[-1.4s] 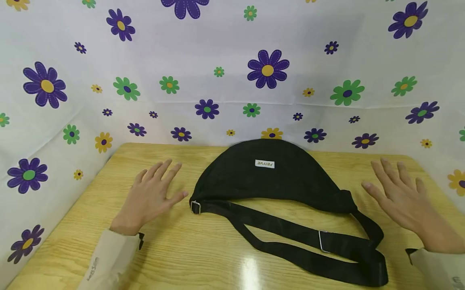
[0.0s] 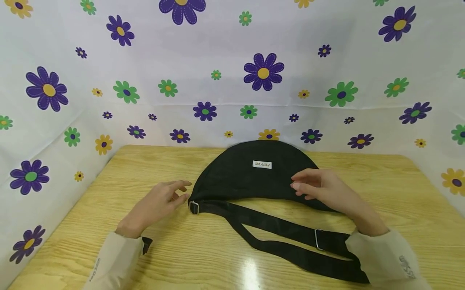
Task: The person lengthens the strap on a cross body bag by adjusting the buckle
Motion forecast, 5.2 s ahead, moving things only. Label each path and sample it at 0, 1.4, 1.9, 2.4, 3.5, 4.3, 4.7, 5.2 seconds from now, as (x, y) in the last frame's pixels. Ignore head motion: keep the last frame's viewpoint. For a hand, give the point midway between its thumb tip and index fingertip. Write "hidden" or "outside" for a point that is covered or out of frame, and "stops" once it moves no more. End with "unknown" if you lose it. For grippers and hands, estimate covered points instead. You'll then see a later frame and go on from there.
left hand: (192, 189) (194, 192) (193, 193) (194, 192) (200, 192) (204, 194) (207, 197) (206, 201)
right hand: (291, 181) (249, 194) (240, 196) (233, 199) (228, 202) (232, 200) (234, 198) (231, 195)

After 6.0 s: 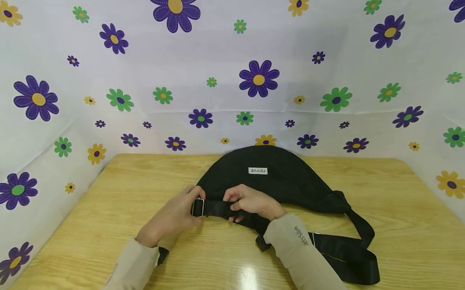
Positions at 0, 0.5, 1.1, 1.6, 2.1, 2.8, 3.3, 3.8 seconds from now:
left hand: (204, 207) (209, 200) (211, 200) (212, 199) (210, 195) (210, 198) (212, 198) (209, 195)
right hand: (229, 207) (218, 204) (216, 204) (214, 202) (224, 202) (222, 198) (217, 198) (223, 205)

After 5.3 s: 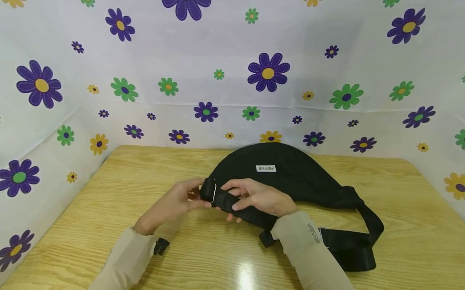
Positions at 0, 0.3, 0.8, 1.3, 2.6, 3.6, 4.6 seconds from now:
right hand: (226, 200) (232, 203) (224, 197) (223, 195) (223, 196) (227, 193) (219, 186)

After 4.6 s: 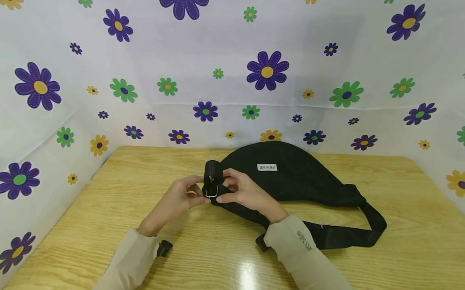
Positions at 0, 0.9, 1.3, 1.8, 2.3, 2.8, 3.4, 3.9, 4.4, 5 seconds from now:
left hand: (213, 189) (212, 190) (211, 191) (212, 194) (210, 192) (208, 192) (206, 192) stops
right hand: (219, 186) (211, 191) (210, 191) (213, 192) (222, 190) (235, 191) (241, 193) (246, 195) (249, 196) (254, 198)

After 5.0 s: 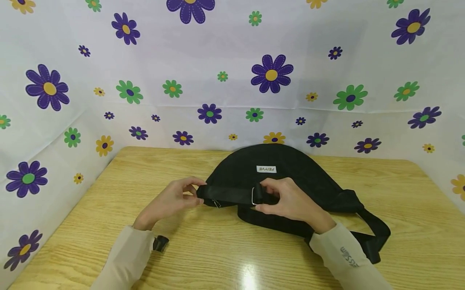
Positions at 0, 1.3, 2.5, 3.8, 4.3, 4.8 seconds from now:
left hand: (206, 191) (209, 185) (256, 190) stops
right hand: (258, 200) (263, 197) (262, 196) (270, 196) stops

